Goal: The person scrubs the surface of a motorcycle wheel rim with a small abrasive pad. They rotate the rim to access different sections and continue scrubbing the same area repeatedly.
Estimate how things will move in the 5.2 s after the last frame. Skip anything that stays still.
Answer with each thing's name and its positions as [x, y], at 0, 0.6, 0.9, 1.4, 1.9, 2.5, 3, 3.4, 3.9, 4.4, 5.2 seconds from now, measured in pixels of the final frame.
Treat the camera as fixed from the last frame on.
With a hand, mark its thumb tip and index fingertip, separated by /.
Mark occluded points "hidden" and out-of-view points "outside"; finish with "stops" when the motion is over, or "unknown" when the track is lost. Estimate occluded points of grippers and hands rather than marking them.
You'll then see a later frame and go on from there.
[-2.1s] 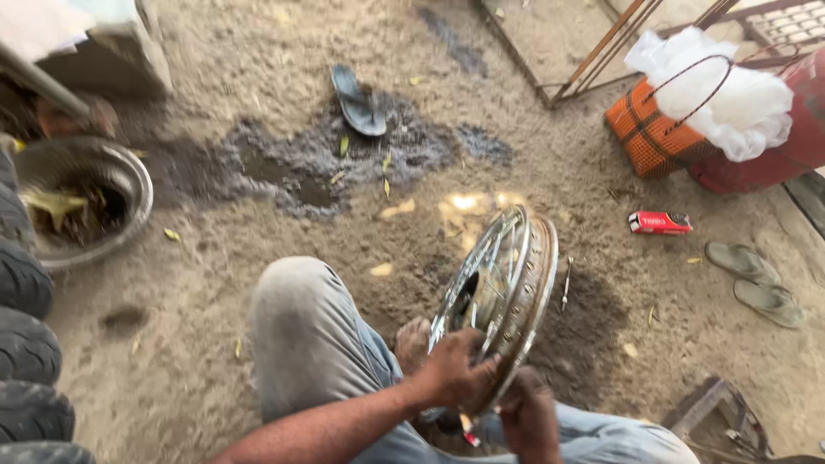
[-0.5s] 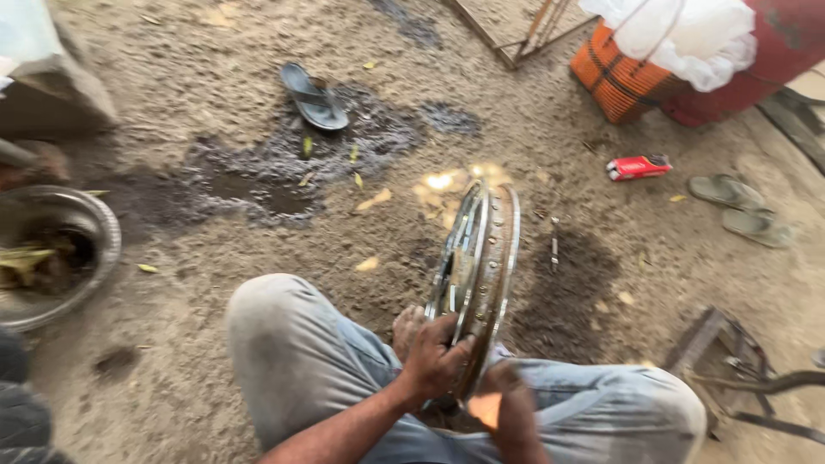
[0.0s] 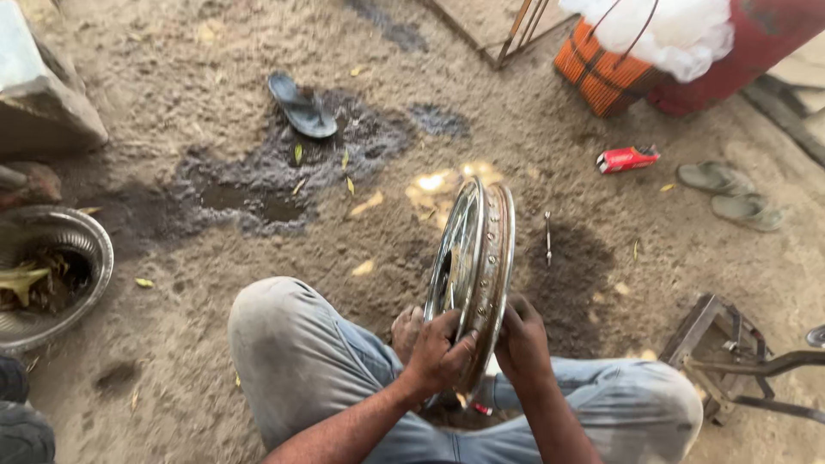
spoked motorcycle wheel rim: [472, 286] [459, 292] [461, 292] [466, 291] [460, 296] [446, 293] [454, 292] [474, 288] [464, 287] [460, 292] [463, 293]
small dark abrasive pad: hidden hidden [486, 346] [496, 325] hidden hidden hidden hidden [502, 333] [500, 336] [496, 340]
left hand: [472, 335]/[470, 330] [462, 324]/[448, 298] [462, 333]/[460, 317] [470, 335]/[475, 321] [460, 340]/[461, 318] [440, 335]/[447, 322] [454, 333]/[452, 308] [479, 330]/[477, 304] [465, 331]/[465, 306] [450, 327]/[454, 302] [464, 330]/[451, 312]
right hand: [500, 293]/[496, 301] [476, 331]/[470, 336] [492, 350]/[494, 356] [489, 328]/[496, 329] [479, 379]/[476, 388] [467, 379]/[465, 393] [492, 339]/[490, 324] [516, 273]/[509, 287] [509, 318]/[505, 343] [455, 387]/[456, 374] [503, 343]/[499, 347]

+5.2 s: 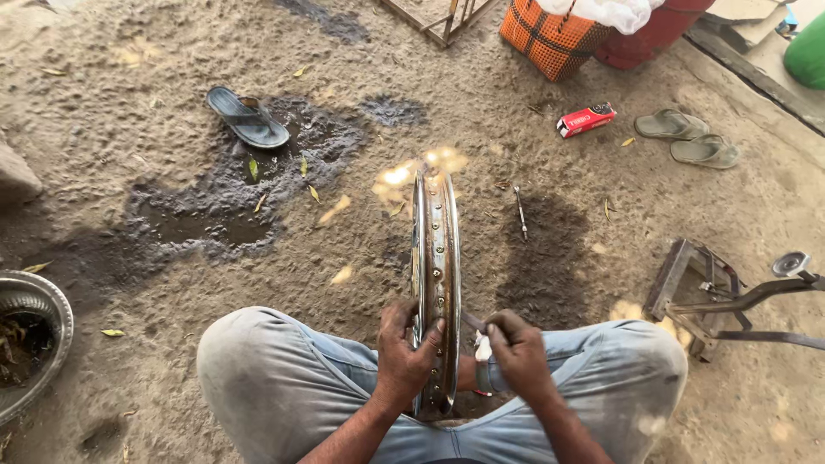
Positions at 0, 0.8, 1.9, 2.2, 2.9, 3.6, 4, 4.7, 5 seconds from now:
small dark abrasive pad: [477, 325] [472, 299] [472, 298] [473, 311] [478, 304] [482, 295] [483, 292] [484, 310] [488, 311]
left hand: [441, 323]/[427, 307] [442, 321]/[428, 314] [444, 322]/[430, 312] [440, 324]/[428, 315] [449, 320]/[435, 306] [453, 323]/[436, 313] [452, 323]/[436, 309] [455, 321]/[438, 310] [458, 336]/[443, 314]
right hand: [485, 327]/[481, 331] [470, 300]/[473, 289] [471, 303]/[472, 293] [473, 306]/[472, 295] [477, 315]/[470, 303] [485, 307]/[479, 297] [484, 306]/[483, 298] [479, 320]/[474, 313] [488, 326]/[480, 315]

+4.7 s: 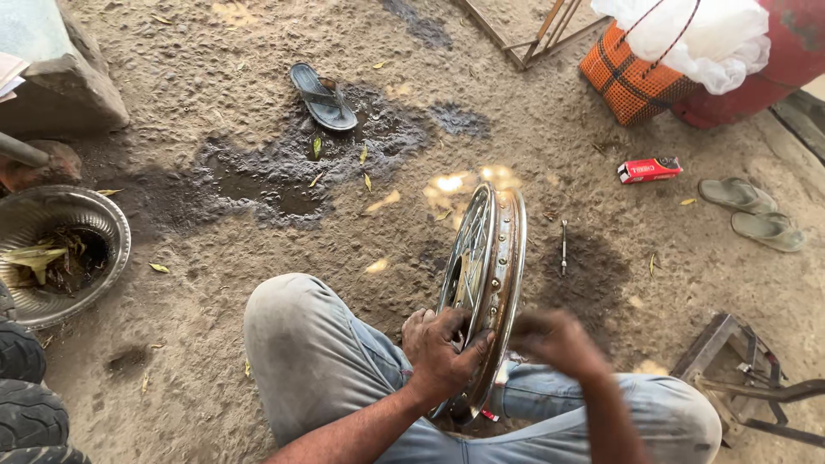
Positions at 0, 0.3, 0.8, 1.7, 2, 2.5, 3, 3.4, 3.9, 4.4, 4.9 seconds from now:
small dark abrasive pad: [516, 334] [521, 336] [530, 345] [532, 351] [533, 353] [533, 352] [532, 352] [528, 354] [524, 357] [521, 360] [530, 363]
left hand: [492, 336]/[476, 322] [492, 352]/[478, 327] [494, 362]/[485, 327] [492, 369]/[491, 349] [493, 369]/[492, 344] [492, 367]/[488, 335] [492, 368]/[488, 332] [490, 369]/[489, 345] [491, 369]/[491, 345] [497, 362]/[504, 350] [503, 361]/[487, 336]
right hand: [509, 342]/[505, 334] [518, 350]/[512, 337] [521, 349]/[522, 344] [504, 375]/[501, 356] [533, 364]/[528, 354] [528, 364]/[521, 349] [521, 365]/[514, 353] [497, 374]/[492, 362] [497, 377]/[488, 359] [509, 363]/[505, 359] [511, 359]/[510, 356]

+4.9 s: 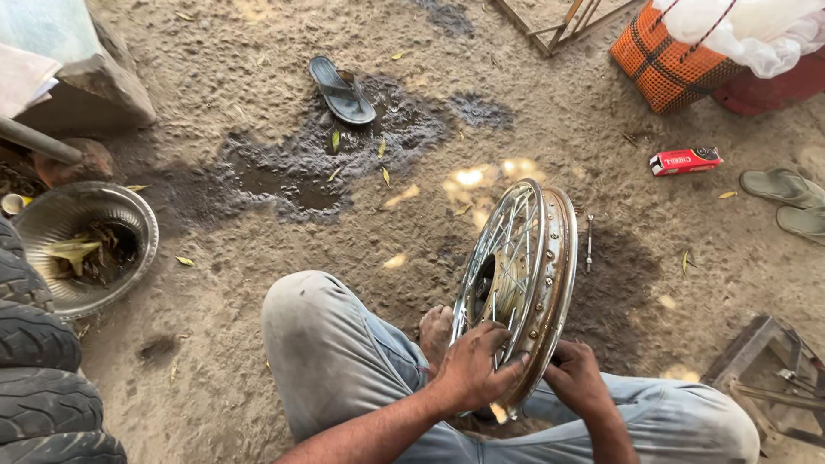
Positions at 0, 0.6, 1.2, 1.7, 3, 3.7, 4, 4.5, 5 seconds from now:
small dark abrasive pad: [552, 362] hidden hidden hidden hidden hidden [536, 353] [548, 354] hidden
left hand: [522, 360]/[506, 334] [506, 355]/[503, 346] [511, 355]/[505, 346] [520, 355]/[509, 350] [519, 353]/[507, 345] [517, 328]/[513, 313] [505, 350]/[490, 322] [520, 350]/[521, 329] [513, 347]/[521, 326]
right hand: [531, 358]/[530, 354] [538, 348]/[532, 360] [533, 335]/[526, 330] [544, 323]/[540, 320] [546, 320]/[543, 327] [535, 356]/[518, 350] [539, 359]/[532, 367] [548, 360]/[550, 366] [551, 304]/[546, 310]

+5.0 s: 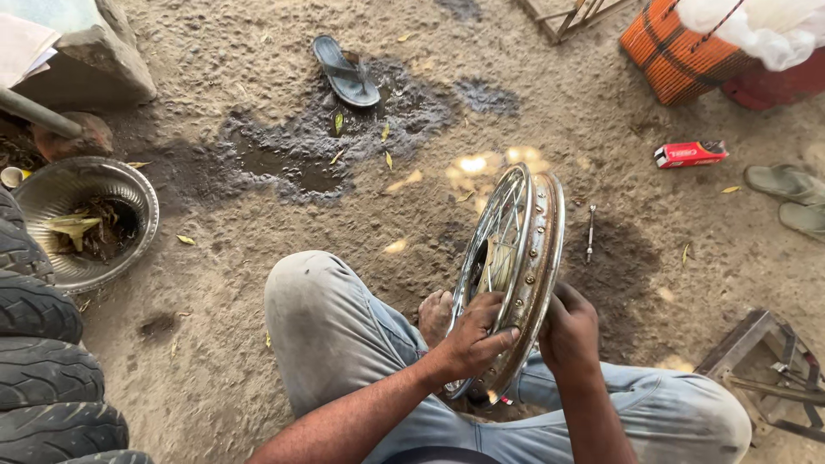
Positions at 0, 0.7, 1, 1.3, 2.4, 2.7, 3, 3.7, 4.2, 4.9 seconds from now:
small dark abrasive pad: hidden hidden hidden hidden hidden hidden hidden [511, 334] [525, 330] [524, 312]
left hand: [513, 333]/[521, 312] [506, 332]/[512, 312] [500, 332]/[488, 304] [510, 331]/[516, 305] [519, 322]/[514, 287] [510, 319]/[509, 283] [527, 322]/[515, 287] [492, 318]/[483, 287] [501, 319]/[486, 294] [493, 317]/[486, 309]
right hand: [551, 292]/[546, 298] [540, 314]/[535, 322] [530, 348]/[531, 362] [545, 298]/[540, 306] [556, 297]/[558, 310] [549, 304]/[536, 294] [517, 364]/[505, 357] [509, 334]/[496, 336] [523, 336]/[520, 327] [524, 317]/[524, 311]

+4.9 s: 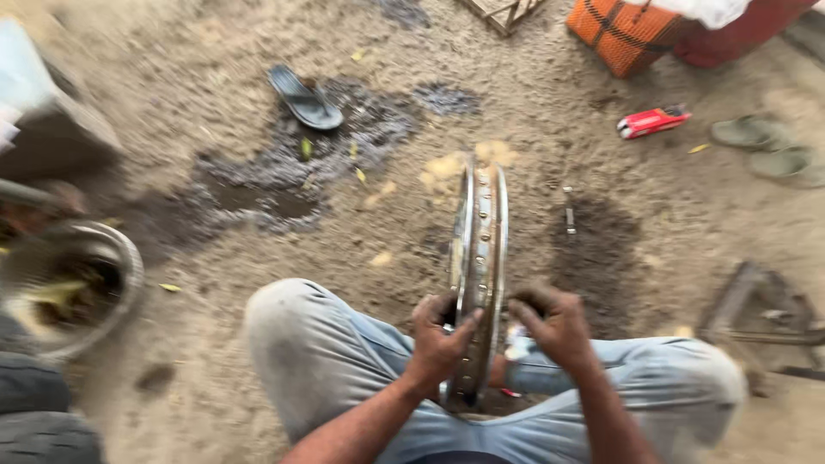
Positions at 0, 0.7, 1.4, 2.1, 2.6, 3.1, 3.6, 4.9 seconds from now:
small dark abrasive pad: [512, 303] [518, 299] [511, 315] [505, 330] [514, 300] [523, 308] [533, 316] [534, 313]
left hand: [480, 313]/[472, 307] [483, 312]/[469, 302] [476, 308]/[464, 300] [481, 307]/[466, 299] [484, 309]/[471, 300] [497, 320]/[479, 304] [497, 334]/[488, 301] [501, 339]/[494, 309]
right hand: [512, 308]/[511, 301] [515, 306]/[517, 299] [494, 330]/[489, 322] [488, 328]/[484, 324] [515, 297]/[515, 288] [506, 343]/[501, 334] [531, 321]/[534, 312] [535, 322]/[534, 312]

